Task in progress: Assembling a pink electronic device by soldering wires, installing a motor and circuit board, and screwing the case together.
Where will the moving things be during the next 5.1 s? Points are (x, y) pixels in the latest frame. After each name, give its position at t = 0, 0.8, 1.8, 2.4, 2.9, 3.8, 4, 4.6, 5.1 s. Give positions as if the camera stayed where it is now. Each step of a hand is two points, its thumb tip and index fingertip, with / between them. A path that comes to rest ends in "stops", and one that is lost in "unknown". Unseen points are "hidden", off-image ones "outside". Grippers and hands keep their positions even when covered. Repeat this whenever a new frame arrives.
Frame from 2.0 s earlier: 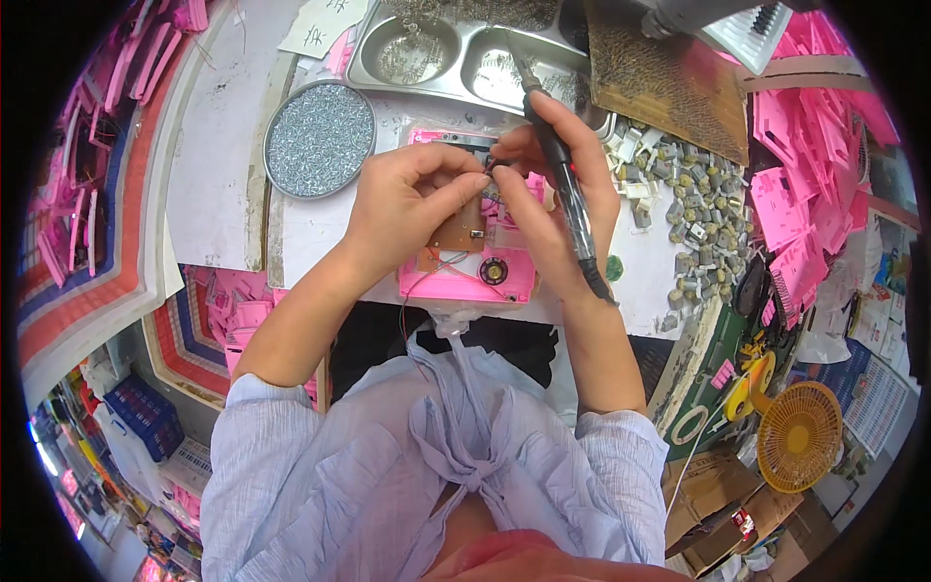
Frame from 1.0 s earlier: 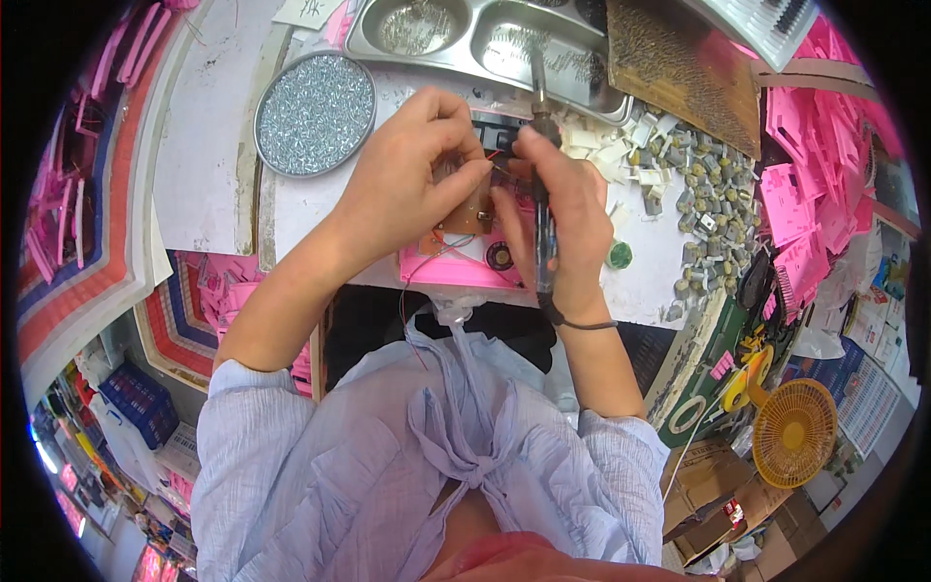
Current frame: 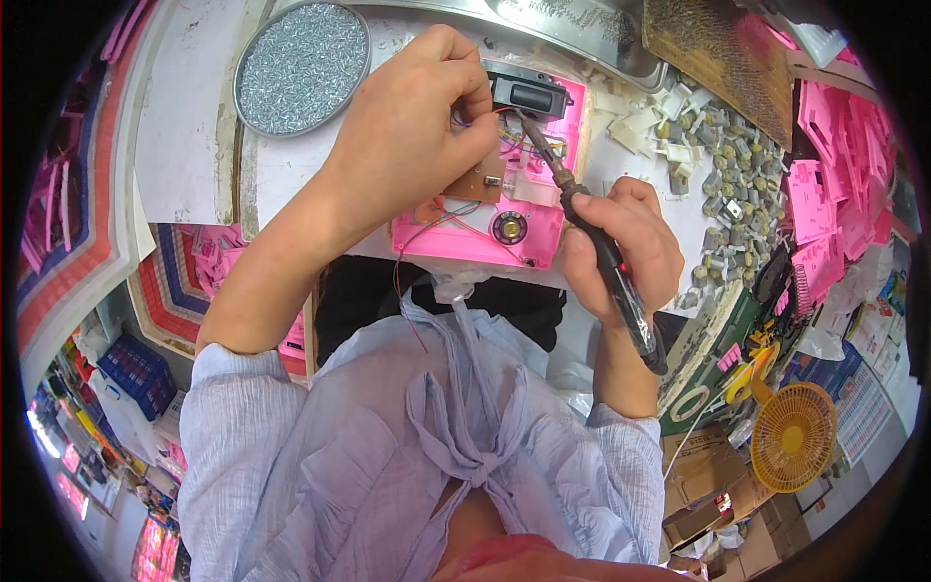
black soldering iron: (588, 221) (590, 225) (593, 216) (615, 233) (650, 246) (665, 275) (649, 277) (540, 207) (646, 289)
thin red wire: (502, 111) (501, 108) hidden hidden (466, 101) stops
left hand: (483, 118)/(471, 113) (488, 121)/(469, 115) (493, 117)/(473, 116) (493, 116)/(475, 113) (491, 124)/(479, 106) (502, 186)/(513, 176) (486, 197)/(499, 187) (489, 201)/(494, 182) (495, 204)/(502, 192)
right hand: (567, 226)/(582, 196) (576, 225)/(584, 204) (574, 209)/(577, 187) (603, 235)/(615, 212) (638, 250)/(659, 227) (654, 286)/(676, 260) (624, 288)/(643, 258) (504, 239)/(509, 194) (640, 298)/(649, 260)

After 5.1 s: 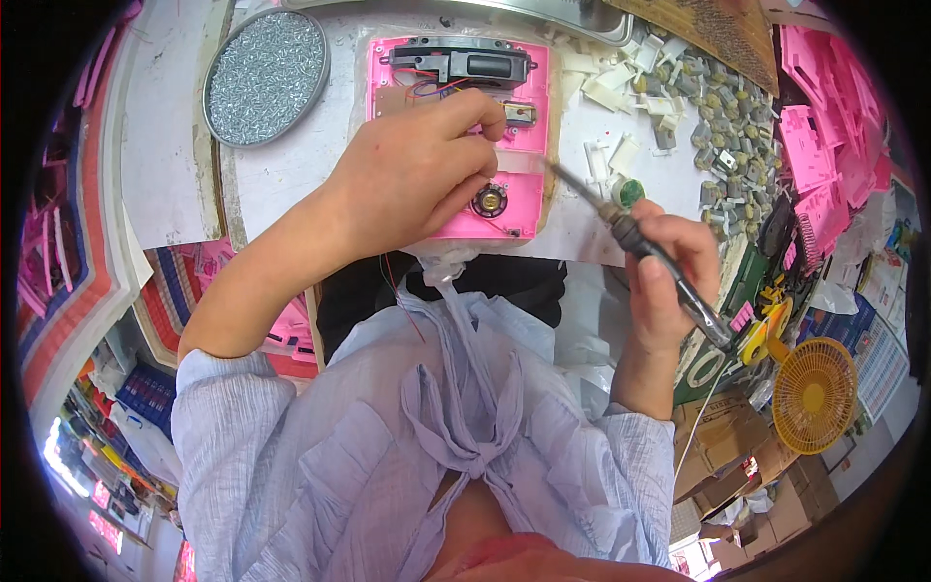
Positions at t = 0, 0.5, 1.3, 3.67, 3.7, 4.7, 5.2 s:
black soldering iron: (640, 247) (603, 251) (620, 252) (809, 256) stops
left hand: (473, 180)/(476, 166) (467, 180)/(474, 166) (469, 185)/(480, 171) (441, 188)/(463, 166) (442, 188)/(468, 169) (446, 194)/(464, 174) (436, 197)/(471, 174)
right hand: (634, 257)/(640, 217) (589, 263)/(590, 228) (613, 262)/(618, 225) (720, 250)/(726, 228) (699, 238)/(705, 218) (496, 212)/(507, 206) (538, 131)/(558, 126)

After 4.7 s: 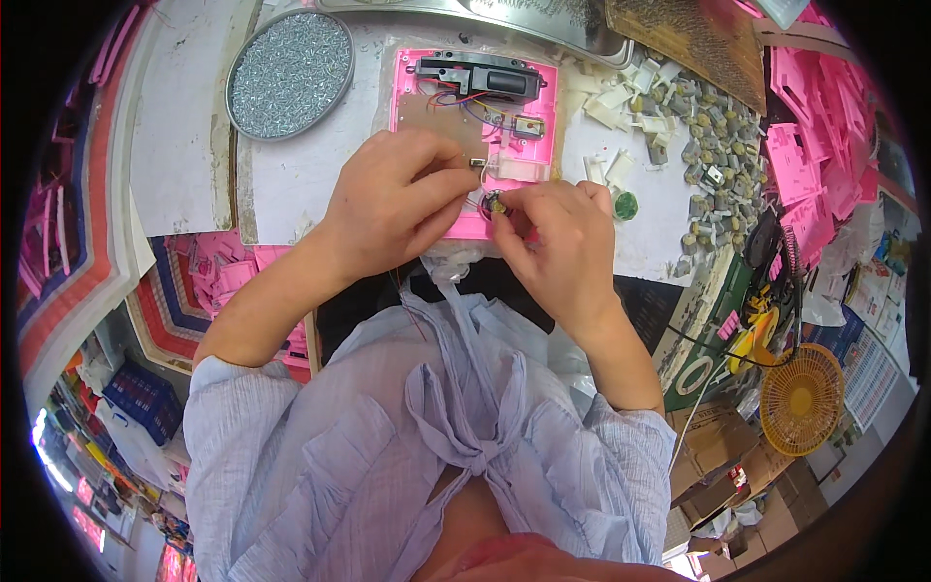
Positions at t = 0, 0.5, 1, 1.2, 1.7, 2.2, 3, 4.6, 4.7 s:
pink plastic case cover: hidden hidden hidden hidden hidden (786, 148) (583, 79) (469, 147) (467, 147)
left hand: (457, 199)/(477, 180) (447, 202)/(482, 181) (492, 156)/(520, 129) (488, 153)/(510, 127) (501, 134)/(519, 114) (528, 108)/(546, 95) (486, 68)/(509, 59) (410, 173)/(388, 105) (409, 171)/(389, 104)
right hand: (502, 218)/(513, 212) (544, 145)/(563, 141) (542, 130)/(560, 137) (527, 144)/(539, 137) (569, 131)/(582, 117) (783, 179)/(785, 162) (641, 153)/(663, 89) (520, 221)/(515, 148) (524, 219)/(516, 146)

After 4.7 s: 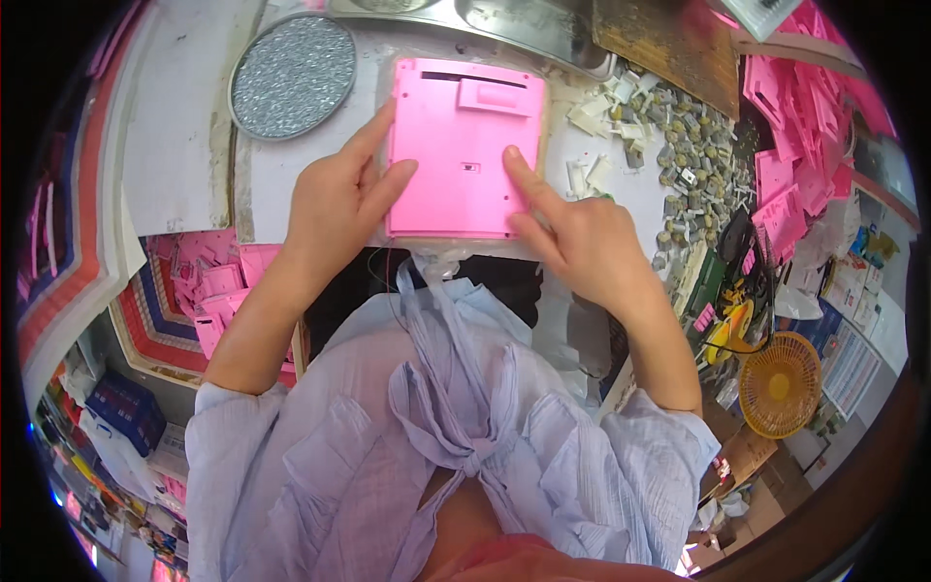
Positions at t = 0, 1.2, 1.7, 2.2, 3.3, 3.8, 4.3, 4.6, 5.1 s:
left hand: (407, 172)/(389, 108) (339, 71)/(320, 77) (321, 46)/(308, 52) (325, 106)/(312, 119) (415, 100)/(390, 90) (273, 77)/(267, 78) (326, 105)/(310, 102) (462, 191)/(452, 182) (499, 208)/(498, 193)
right hand: (513, 218)/(507, 151) (358, 42)/(365, 32) (335, 14)/(344, 9) (578, 103)/(578, 94) (568, 76)/(564, 59) (331, 52)/(330, 46) (426, 35)/(436, 24) (517, 158)/(526, 145) (568, 158)/(577, 140)

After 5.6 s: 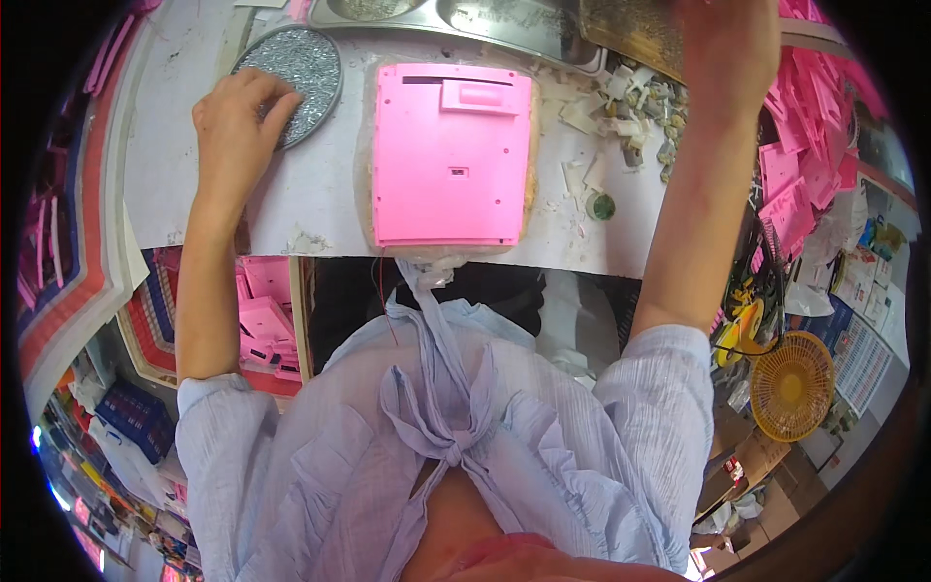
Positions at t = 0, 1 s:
left hand: (289, 95)/(279, 93) (467, 226)/(463, 210)

